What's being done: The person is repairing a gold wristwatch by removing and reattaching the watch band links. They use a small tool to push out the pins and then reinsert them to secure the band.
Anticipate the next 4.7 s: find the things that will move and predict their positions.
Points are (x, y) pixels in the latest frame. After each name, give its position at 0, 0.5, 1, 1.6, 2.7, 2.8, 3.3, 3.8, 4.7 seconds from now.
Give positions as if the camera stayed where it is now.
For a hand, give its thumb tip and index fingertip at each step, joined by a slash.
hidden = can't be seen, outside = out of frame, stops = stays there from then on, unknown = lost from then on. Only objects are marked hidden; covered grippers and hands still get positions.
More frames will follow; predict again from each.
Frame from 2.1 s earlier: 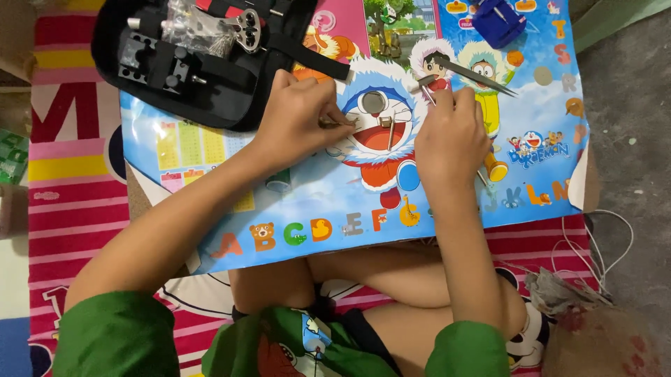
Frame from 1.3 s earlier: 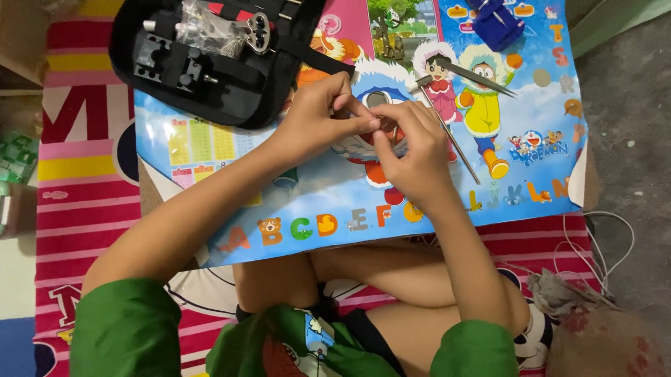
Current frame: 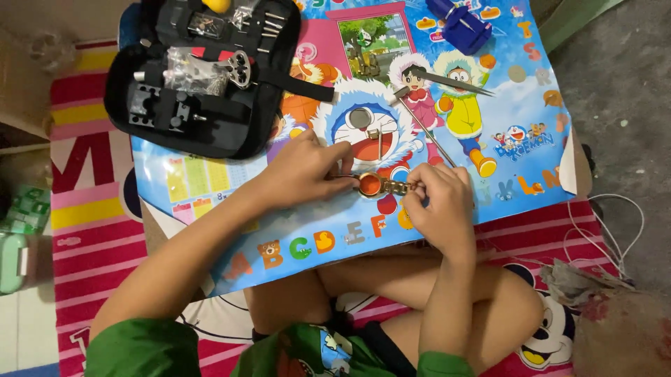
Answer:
gold wristwatch: (370, 185) (373, 184) (376, 184) (376, 182) (368, 181) (366, 180) (360, 175) (359, 177) (359, 181)
left hand: (352, 183)/(343, 170) (357, 199)/(353, 173) (360, 181)/(363, 162) (352, 172)/(350, 165) (342, 165)/(345, 148) (340, 163)/(347, 149) (339, 155)/(335, 138) (350, 162)/(353, 146) (324, 164)/(346, 152)
right hand: (415, 193)/(410, 194) (411, 181)/(409, 192) (413, 182)/(417, 185) (424, 160)/(460, 134) (383, 51)/(385, 46) (388, 42)/(391, 36) (387, 51)/(387, 56) (382, 62)/(378, 69) (388, 61)/(373, 59)

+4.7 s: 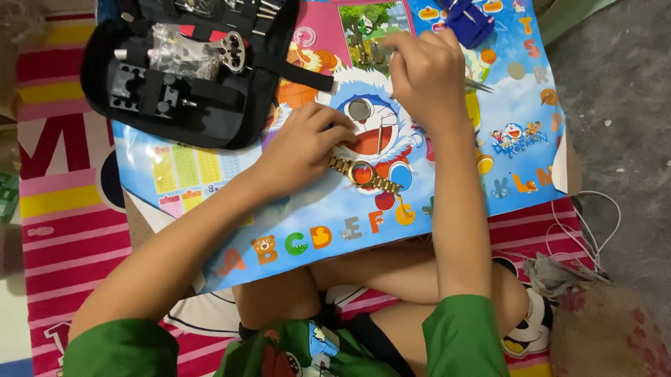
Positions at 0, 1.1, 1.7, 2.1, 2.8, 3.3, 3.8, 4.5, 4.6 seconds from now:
left hand: (327, 155)/(351, 143) (340, 141)/(333, 135) (329, 127)/(322, 123) (324, 127)/(316, 124) (325, 110)/(319, 104) (302, 90)/(310, 85) (270, 66)/(284, 61) (300, 101)/(301, 79) (301, 103)/(300, 82)
right hand: (400, 49)/(385, 45) (415, 43)/(405, 39) (410, 43)/(406, 36) (410, 45)/(406, 40) (381, 57)/(380, 50) (385, 58)/(381, 52) (395, 78)/(370, 53) (340, 97)/(345, 84) (341, 95)/(347, 80)

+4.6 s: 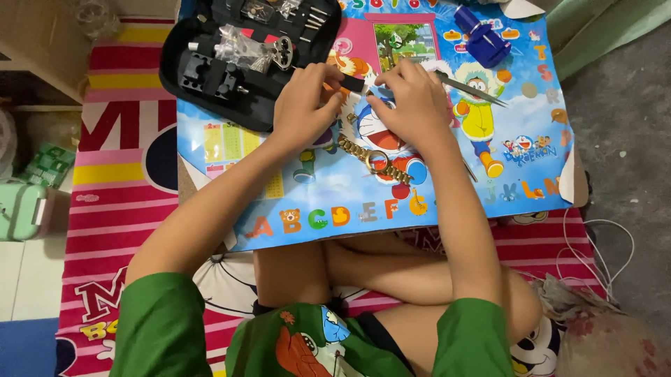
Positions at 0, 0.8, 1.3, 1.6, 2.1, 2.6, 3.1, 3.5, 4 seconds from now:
left hand: (337, 98)/(339, 80) (344, 105)/(346, 99) (355, 103)/(349, 109) (350, 96)/(350, 103) (349, 86)/(349, 90) (350, 86)/(351, 87) (350, 93)/(351, 99) (353, 91)/(352, 99) (354, 98)/(356, 100)
right hand: (371, 97)/(378, 85) (365, 100)/(363, 98) (358, 88)/(349, 88) (356, 87)/(343, 86) (356, 86)/(351, 73) (354, 89)/(350, 76) (357, 100)/(355, 83) (360, 94)/(356, 78) (364, 93)/(360, 74)

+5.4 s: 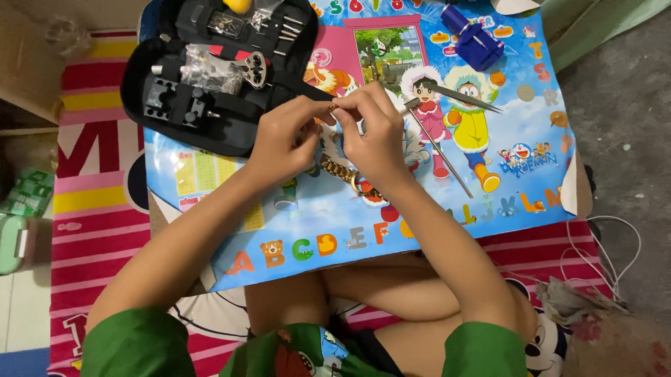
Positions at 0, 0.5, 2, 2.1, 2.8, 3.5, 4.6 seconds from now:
small metal watch link piece: (332, 106) (332, 109) hidden hidden (330, 116) (332, 114) (343, 118)
left hand: (314, 124)/(339, 108) (317, 128)/(338, 108) (320, 122)/(314, 127) (321, 115)/(317, 121) (320, 118)/(309, 125) (318, 131)/(327, 106) (333, 124)/(346, 112)
right hand: (335, 105)/(332, 105) (336, 105)/(333, 108) (336, 111)/(338, 110) (340, 127)/(335, 120) (404, 65)/(402, 58) (377, 90)/(372, 66) (381, 92)/(376, 90)

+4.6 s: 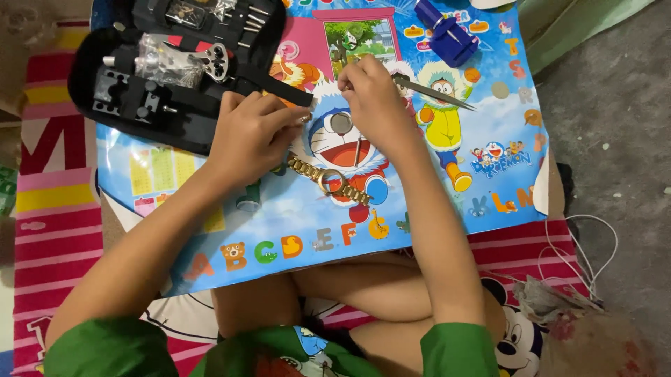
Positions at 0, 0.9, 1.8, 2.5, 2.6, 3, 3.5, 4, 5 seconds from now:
small orange-handled tool: hidden hidden hidden hidden hidden hidden (333, 62) (281, 114) (278, 130)
left hand: (295, 125)/(309, 113) (295, 133)/(297, 127) (320, 42)/(321, 39) (363, 32)/(368, 24) (363, 27)/(366, 26) (371, 17)/(380, 4) (356, 64)/(348, 69) (290, 128)/(288, 107) (284, 141)/(281, 133)
right hand: (348, 90)/(342, 87) (346, 92)/(340, 87) (359, 84)/(356, 77) (408, 61)/(411, 51) (407, 61)/(411, 52) (409, 60)/(411, 51) (341, 103)/(344, 91) (290, 137)/(284, 130) (370, 67)/(373, 44)

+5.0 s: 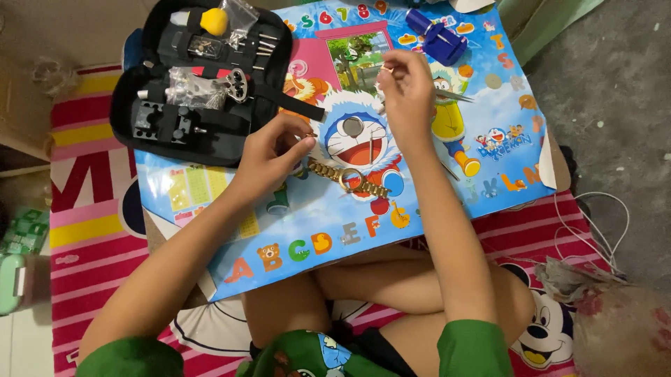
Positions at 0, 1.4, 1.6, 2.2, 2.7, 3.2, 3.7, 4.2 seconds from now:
left hand: (312, 145)/(309, 139) (311, 142)/(320, 136) (312, 144)/(318, 137) (315, 146)/(321, 141) (316, 149)/(322, 143) (313, 142)/(323, 143) (308, 145)/(317, 140) (306, 142)/(316, 127)
right hand: (381, 76)/(384, 55) (399, 77)/(396, 77) (434, 75)/(433, 67) (407, 112)/(411, 108) (466, 297)/(476, 296) (422, 183)/(427, 192) (385, 136)/(384, 140) (394, 139)/(386, 142)

